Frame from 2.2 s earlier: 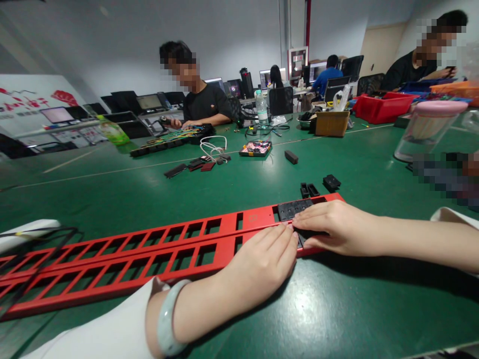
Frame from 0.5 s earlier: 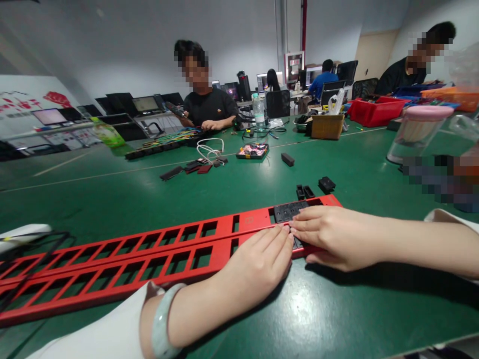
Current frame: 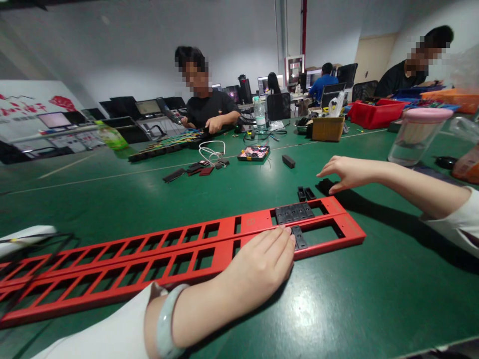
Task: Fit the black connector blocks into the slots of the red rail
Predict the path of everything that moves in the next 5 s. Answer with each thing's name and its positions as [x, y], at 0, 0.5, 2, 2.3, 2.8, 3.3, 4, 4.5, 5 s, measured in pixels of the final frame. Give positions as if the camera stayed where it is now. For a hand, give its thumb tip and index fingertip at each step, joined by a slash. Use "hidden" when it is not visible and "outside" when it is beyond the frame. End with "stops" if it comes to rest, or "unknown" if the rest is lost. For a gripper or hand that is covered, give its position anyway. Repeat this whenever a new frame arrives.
black connector block: [310, 194] [310, 194] [312, 186] [311, 220] [307, 231] [306, 232] [304, 235] stops
right hand: [330, 191]/[318, 179] [328, 192]/[318, 183] [313, 194]/[313, 186] [314, 240]/[303, 214] [309, 254]/[305, 229] [307, 253]/[299, 229] [308, 252]/[300, 230] [307, 255]/[310, 240] [308, 258]/[311, 240]

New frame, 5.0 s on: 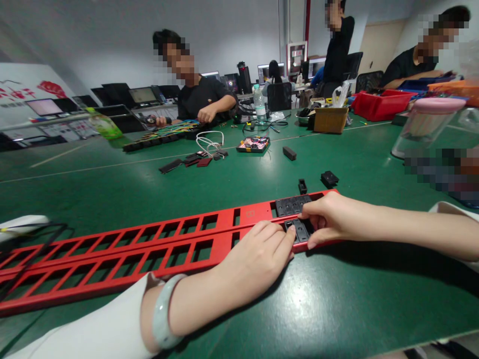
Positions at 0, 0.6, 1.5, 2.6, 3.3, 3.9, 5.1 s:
black connector block: [327, 181] [327, 181] [327, 181] [316, 221] [315, 225] stops
left hand: [291, 252]/[296, 235] [291, 250]/[296, 235] [288, 251]/[295, 235] [290, 253]/[306, 238] stops
right hand: [308, 251]/[312, 233] [308, 249]/[304, 232] [332, 185]/[320, 172] [322, 237]/[315, 211] [322, 245]/[315, 218] [321, 246]/[316, 219] [320, 249]/[315, 219]

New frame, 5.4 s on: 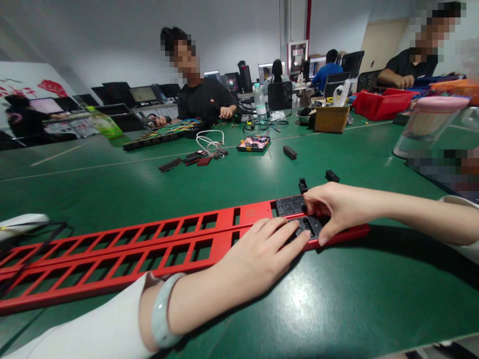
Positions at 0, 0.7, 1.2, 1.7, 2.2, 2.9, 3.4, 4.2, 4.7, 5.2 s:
black connector block: [332, 177] [332, 177] [332, 177] hidden hidden [329, 178] [332, 176] [338, 171] [327, 218] [325, 221]
right hand: [320, 249]/[317, 219] [320, 249]/[318, 233] [314, 271]/[318, 244] [318, 177]/[302, 172] [320, 187]/[310, 184] [326, 180]/[319, 181] unknown

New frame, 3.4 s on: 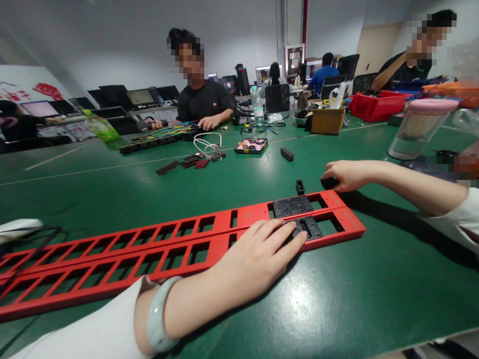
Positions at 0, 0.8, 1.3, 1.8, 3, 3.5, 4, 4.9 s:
black connector block: [329, 177] [334, 173] [323, 219] [322, 222] stops

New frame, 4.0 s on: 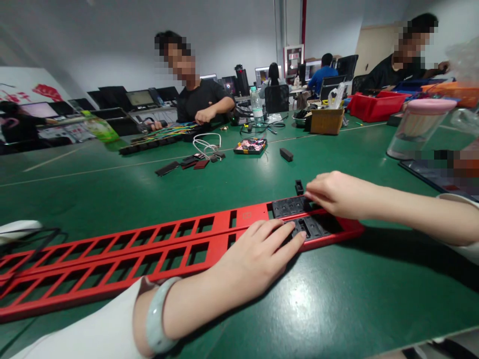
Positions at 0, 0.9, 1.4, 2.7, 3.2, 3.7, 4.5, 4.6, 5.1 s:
black connector block: [299, 187] [300, 188] [307, 181] [339, 224] [336, 226] [334, 230] [335, 231] [334, 230] [332, 227]
left hand: [287, 255]/[304, 240] [291, 256]/[301, 239] [299, 252]/[289, 229] [302, 236]/[282, 207] [303, 235]/[282, 209] [304, 235]/[282, 211] [303, 236]/[277, 218] [302, 235]/[277, 218] [284, 224]/[276, 211]
right hand: [310, 196]/[313, 202] [303, 189]/[300, 193] [308, 186]/[305, 184] [342, 240]/[327, 216] [342, 242]/[324, 219] [341, 243]/[324, 220] [340, 234]/[324, 223] [339, 233]/[324, 223] [332, 218]/[320, 211]

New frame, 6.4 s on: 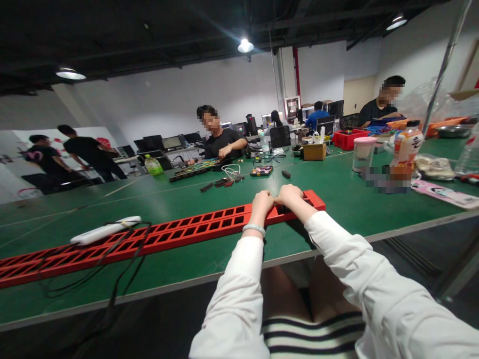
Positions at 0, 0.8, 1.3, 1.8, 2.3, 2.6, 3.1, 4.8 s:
right hand: [274, 201]/[284, 195] [275, 196]/[288, 188] [282, 194]/[295, 186] [279, 213]/[291, 197] [283, 206]/[286, 196] [287, 188]/[286, 186] [297, 187]/[300, 184] [279, 191]/[276, 186]

